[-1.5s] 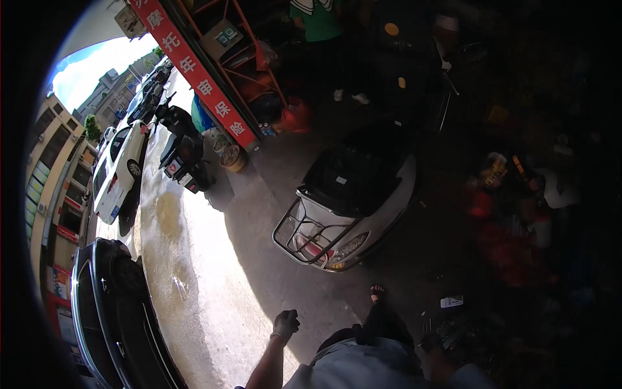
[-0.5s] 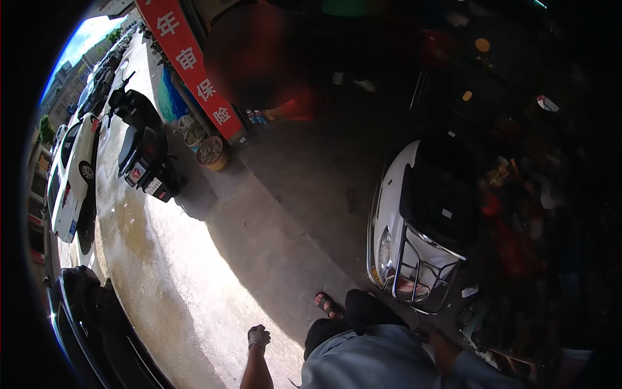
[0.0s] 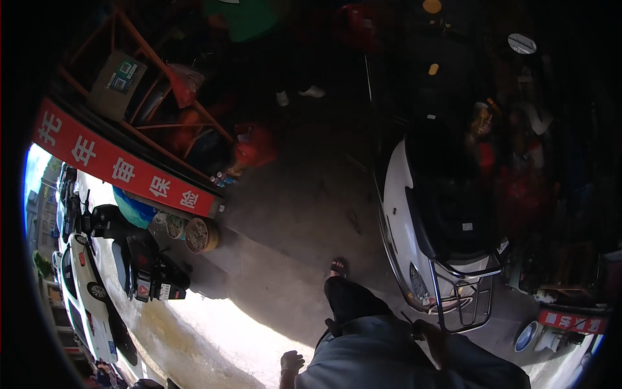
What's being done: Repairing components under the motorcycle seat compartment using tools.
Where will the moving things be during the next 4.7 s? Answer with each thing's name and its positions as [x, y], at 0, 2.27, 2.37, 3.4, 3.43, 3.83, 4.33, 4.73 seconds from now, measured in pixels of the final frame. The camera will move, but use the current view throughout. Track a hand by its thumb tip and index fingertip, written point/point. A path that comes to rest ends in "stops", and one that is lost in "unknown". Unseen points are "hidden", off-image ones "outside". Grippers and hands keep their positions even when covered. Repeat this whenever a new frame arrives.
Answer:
large T-handle socket wrench: hidden [324, 182] [317, 184] [317, 331] [317, 335] [330, 375] hidden hidden
small T-handle socket wrench: [411, 324] [327, 208] stops
left hand: [295, 356]/[296, 356] [290, 202]/[291, 207] [283, 203]/[283, 203] [341, 204]/[340, 197] [356, 210]/[354, 205] [469, 242]/[467, 246] [481, 245]/[476, 245] [468, 252]/[460, 248]
right hand: [411, 336]/[416, 332] [319, 198]/[319, 201] [314, 195]/[313, 197] [339, 354]/[336, 338] [340, 364]/[337, 348] outside outside [486, 380]/[482, 378]

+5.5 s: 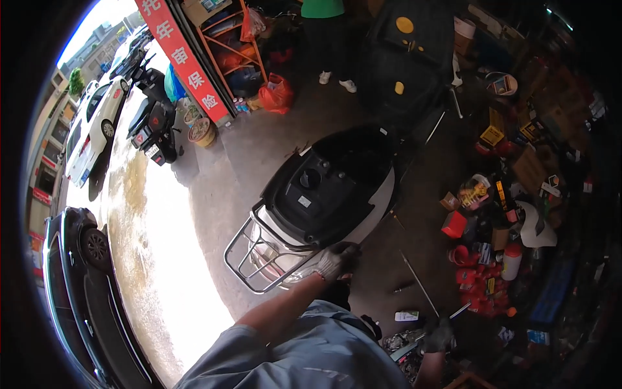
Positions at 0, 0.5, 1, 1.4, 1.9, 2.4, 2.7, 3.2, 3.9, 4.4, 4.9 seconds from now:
large T-handle socket wrench: [420, 286] [400, 228] [398, 213] [376, 203] [317, 192] [269, 179] [256, 179] [261, 176] [248, 191] [249, 191] [251, 186]
left hand: [353, 247]/[357, 250] [341, 212]/[346, 215] [342, 223]/[350, 223] [323, 232]/[330, 227] [309, 213]/[292, 220] [287, 195]/[275, 205] [289, 195]/[276, 208] [280, 180]/[257, 183] [250, 151]/[245, 155] [257, 151]/[253, 153] [258, 156]/[253, 155]
right hand: [442, 315]/[440, 312] [451, 236]/[446, 236] [444, 191]/[439, 196] [415, 177]/[409, 180] [350, 159]/[346, 165] [276, 144]/[280, 148] [251, 146]/[260, 148] [251, 150]/[256, 151] [240, 161]/[245, 151] [248, 184]/[255, 174] [232, 161]/[234, 158]

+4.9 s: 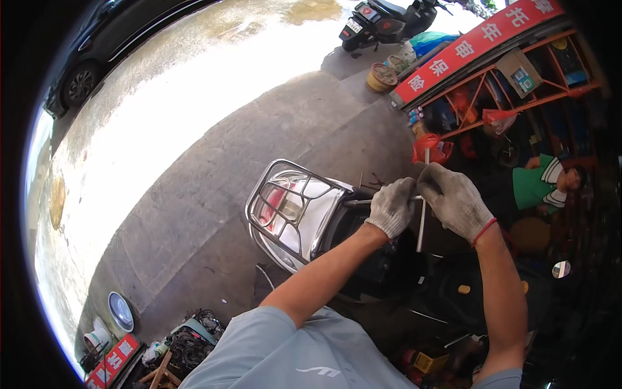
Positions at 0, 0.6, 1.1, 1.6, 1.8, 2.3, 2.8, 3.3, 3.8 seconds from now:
left hand: [411, 198]/[411, 190] [415, 202]/[410, 195] [408, 200]/[408, 191] [411, 204]/[412, 196] [410, 201]/[409, 192] [410, 200]/[406, 192] [399, 193]/[398, 185] [408, 209]/[403, 191] [408, 191]/[400, 180]
right hand: [425, 195]/[425, 193] [424, 192]/[423, 192] [422, 227]/[423, 232] [423, 192]/[425, 193] [422, 227]/[425, 229] [411, 207]/[411, 201] [418, 216]/[412, 206] [414, 222]/[408, 209] [390, 188]/[404, 189]

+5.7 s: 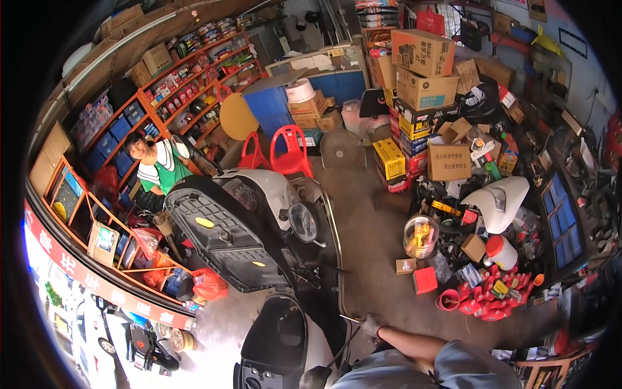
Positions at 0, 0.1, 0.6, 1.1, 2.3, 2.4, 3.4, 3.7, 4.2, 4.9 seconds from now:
large T-handle socket wrench: [346, 344] [347, 341] [335, 344] [354, 315] [401, 306] [404, 308] hidden hidden outside outside
left hand: [313, 363]/[314, 359] [313, 360]/[314, 357] [321, 371]/[322, 368] [348, 352]/[346, 350] outside outside outside outside outside outside
right hand: [359, 322]/[362, 321] [360, 319]/[363, 318] [391, 276]/[393, 272] [348, 339]/[349, 346] [404, 310]/[403, 315] [404, 310]/[402, 315] [429, 341]/[425, 338] [381, 342]/[375, 347] outside outside

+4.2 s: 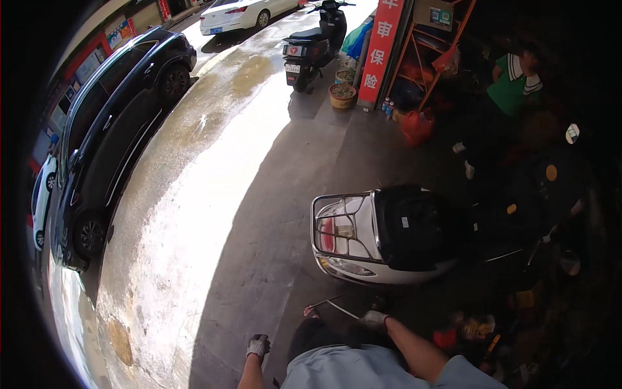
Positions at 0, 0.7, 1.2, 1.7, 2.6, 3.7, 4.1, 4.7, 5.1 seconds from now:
large T-handle socket wrench: [350, 313] [205, 252] [206, 205] [238, 157] [346, 122] [379, 135] [380, 130] [393, 139] [391, 144]
left hand: [266, 336]/[267, 336] [197, 228]/[199, 231] [214, 201]/[213, 204] [250, 156]/[248, 156] [342, 122]/[340, 123] [375, 133]/[371, 132] [375, 118]/[378, 120] [385, 126]/[384, 129] [384, 134]/[384, 135]
right hand: [358, 324]/[357, 327] [342, 197]/[344, 194] [419, 215]/[425, 205] [389, 221]/[384, 234] [389, 227]/[384, 229] [338, 250]/[327, 256] [354, 241]/[346, 245] [371, 234]/[362, 237] [342, 189]/[339, 197]

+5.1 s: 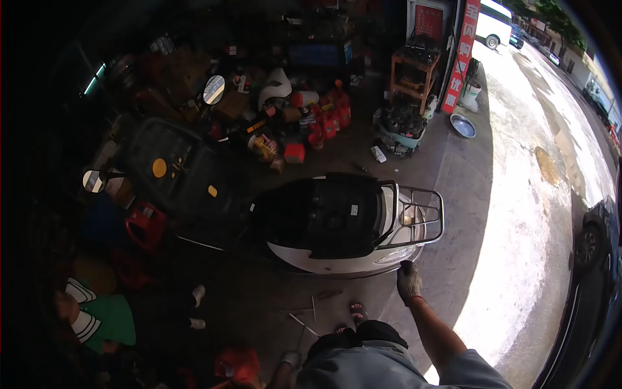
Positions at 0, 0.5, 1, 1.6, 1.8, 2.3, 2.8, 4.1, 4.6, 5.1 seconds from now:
large T-handle socket wrench: [296, 347] [340, 334] [400, 338] [467, 332] [478, 309] [497, 256] [473, 164] hidden hidden hidden
left hand: [301, 361]/[301, 361] [330, 346]/[330, 349] [364, 333]/[364, 332] [391, 215]/[376, 205] [381, 201]/[368, 196] [375, 205]/[365, 208] [384, 205]/[375, 211] [331, 176]/[334, 178] [310, 193]/[313, 196] [303, 203]/[307, 206]
right hand: [404, 269]/[406, 264] [390, 316]/[397, 312] [436, 335]/[432, 340] [473, 334]/[470, 339] [482, 318]/[482, 320] [497, 260]/[498, 261] [472, 162]/[473, 163] [341, 102]/[343, 103] [291, 107]/[294, 106] [301, 103]/[301, 100]

